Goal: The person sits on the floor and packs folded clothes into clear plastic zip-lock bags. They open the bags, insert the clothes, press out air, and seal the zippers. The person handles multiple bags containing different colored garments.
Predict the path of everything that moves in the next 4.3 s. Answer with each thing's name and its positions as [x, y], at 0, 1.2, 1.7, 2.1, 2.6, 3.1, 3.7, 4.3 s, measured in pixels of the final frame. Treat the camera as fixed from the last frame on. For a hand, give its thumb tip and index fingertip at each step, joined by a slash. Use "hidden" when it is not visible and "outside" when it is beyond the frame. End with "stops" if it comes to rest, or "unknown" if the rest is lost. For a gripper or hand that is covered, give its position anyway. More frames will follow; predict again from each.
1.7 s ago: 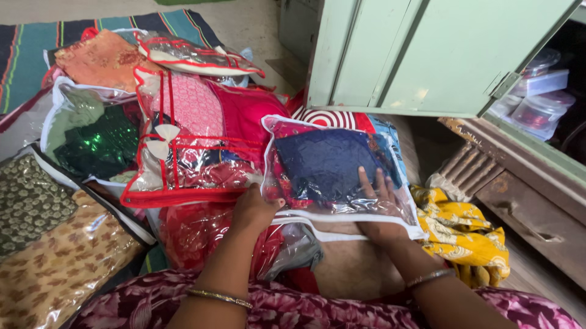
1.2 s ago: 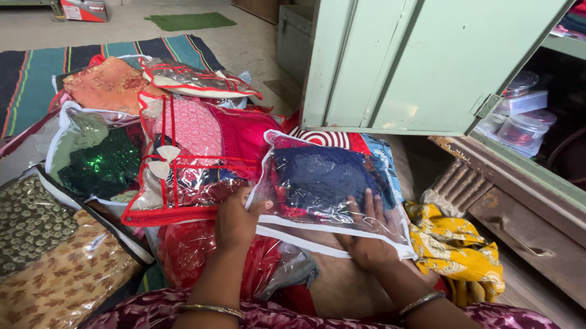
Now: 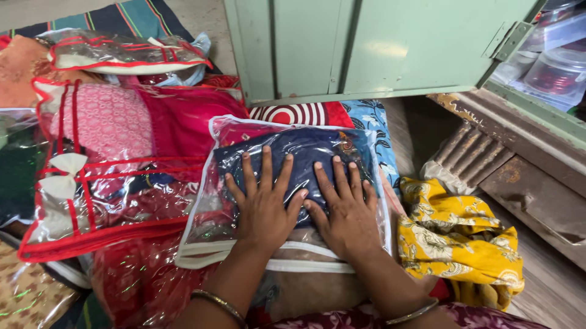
white-trimmed clear zip bag with navy and pink clothes: [291, 190] [297, 199] [306, 205] [306, 201] [312, 202] [309, 199] [310, 195] [302, 192]
left hand: [304, 192]/[289, 156] [388, 287]/[382, 258] [387, 255]/[379, 248] [389, 258]/[383, 246] [396, 258]/[383, 245] [377, 254]/[371, 248] [259, 226]/[251, 227] [162, 238]/[150, 239]
right hand: [307, 204]/[320, 164] [380, 251]/[364, 228] [395, 246]/[371, 222] [384, 240]/[371, 221] [395, 247]/[377, 222] [391, 257]/[372, 227] [392, 253]/[375, 224] [390, 252]/[376, 234]

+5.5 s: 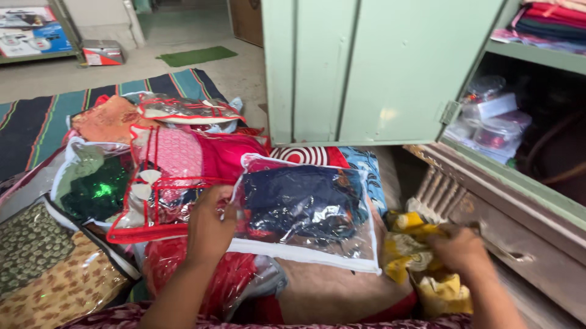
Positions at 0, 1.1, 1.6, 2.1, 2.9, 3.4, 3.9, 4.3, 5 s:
white-trimmed clear zip bag with navy and pink clothes: [302, 210] [303, 186] [290, 196] [290, 196] [310, 204] [287, 210] [294, 215] [293, 220] [283, 235]
yellow floral cloth: [423, 260] [261, 230] [260, 255] [201, 207] [234, 184] [278, 181] [320, 187] [360, 227] [256, 184]
left hand: [229, 206]/[229, 189] [245, 201]/[240, 198] [255, 196]/[248, 184] [243, 192]/[245, 172] [219, 195]/[226, 201] [234, 199]/[238, 204] [253, 212]/[252, 212] [243, 209]/[248, 220] [237, 205]/[237, 214]
right hand: [431, 240]/[440, 237] [253, 254]/[273, 200] [279, 253]/[281, 242] [226, 197]/[245, 148] [244, 216]/[254, 175] [297, 181]/[304, 165] [337, 202]/[344, 188] [365, 208]/[377, 188] [275, 209]/[275, 181]

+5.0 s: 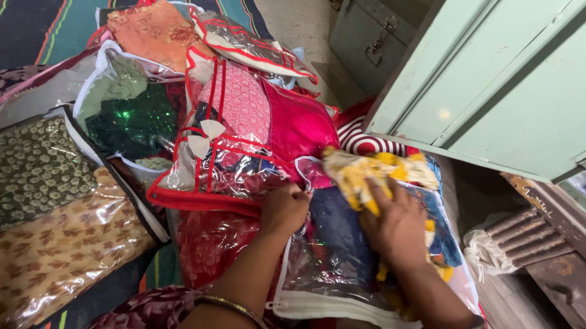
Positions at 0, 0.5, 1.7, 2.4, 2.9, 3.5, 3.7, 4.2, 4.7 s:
white-trimmed clear zip bag with navy and pink clothes: [353, 239] [363, 243] [354, 259] [361, 248] [370, 242] [377, 252] [385, 256] [424, 245] [371, 231]
yellow floral cloth: [385, 192] [429, 205] [389, 206] [419, 197] [450, 221] [474, 250] [480, 251] outside outside
left hand: [310, 192]/[304, 200] [328, 177]/[316, 186] [303, 176]/[309, 181] [305, 175]/[313, 191] [318, 175]/[311, 187] [290, 259]/[329, 205] [304, 261]/[358, 213] [382, 252]/[397, 228] [304, 172]/[312, 180]
right hand: [364, 214]/[371, 178] [418, 209]/[432, 190] [347, 211]/[362, 180] [399, 204]/[417, 192] [435, 240]/[460, 230] [457, 268]/[482, 257] [467, 268]/[493, 256] outside [541, 196]/outside

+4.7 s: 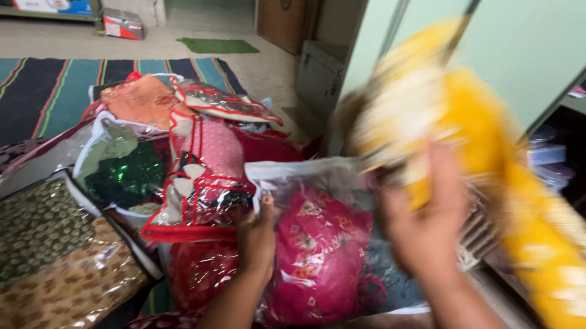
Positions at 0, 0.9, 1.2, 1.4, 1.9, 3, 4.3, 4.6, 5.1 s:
white-trimmed clear zip bag with navy and pink clothes: [330, 242] [323, 243] [293, 212] [270, 187] [353, 215] [349, 196] [252, 208] [237, 212] [230, 211]
yellow floral cloth: [449, 137] [425, 241] [414, 253] [395, 253] hidden hidden [403, 249] stops
red-trimmed clear bag with white bow and pink clothes: [215, 169] [215, 169] [215, 169] [215, 169] [215, 169] [225, 192] [159, 235] stops
left hand: [266, 200]/[276, 207] [299, 226]/[295, 218] [262, 189]/[259, 176] [238, 182]/[241, 164] [346, 274]/[343, 231] [210, 216]/[204, 201] [183, 167]/[167, 172] [147, 184]/[134, 167] [229, 182]/[219, 170]
right hand: [392, 188]/[419, 142] [399, 256]/[416, 240] [390, 265]/[404, 235] [373, 227]/[388, 215] [408, 179]/[368, 177] [410, 220]/[396, 200] [288, 239]/[288, 232] [289, 242]/[291, 235] [232, 207]/[242, 176]

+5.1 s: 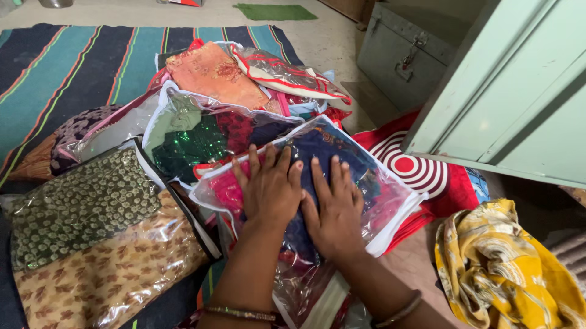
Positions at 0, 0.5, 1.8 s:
white-trimmed clear zip bag with navy and pink clothes: [302, 201] [302, 201] [342, 236]
red-trimmed clear bag with white bow and pink clothes: [215, 172] [215, 172] [301, 134]
left hand: [298, 165]/[285, 148] [300, 160]/[265, 143] [321, 208]/[276, 177]
right hand: [302, 196]/[316, 159] [340, 218]/[359, 185] [379, 256]/[381, 224]

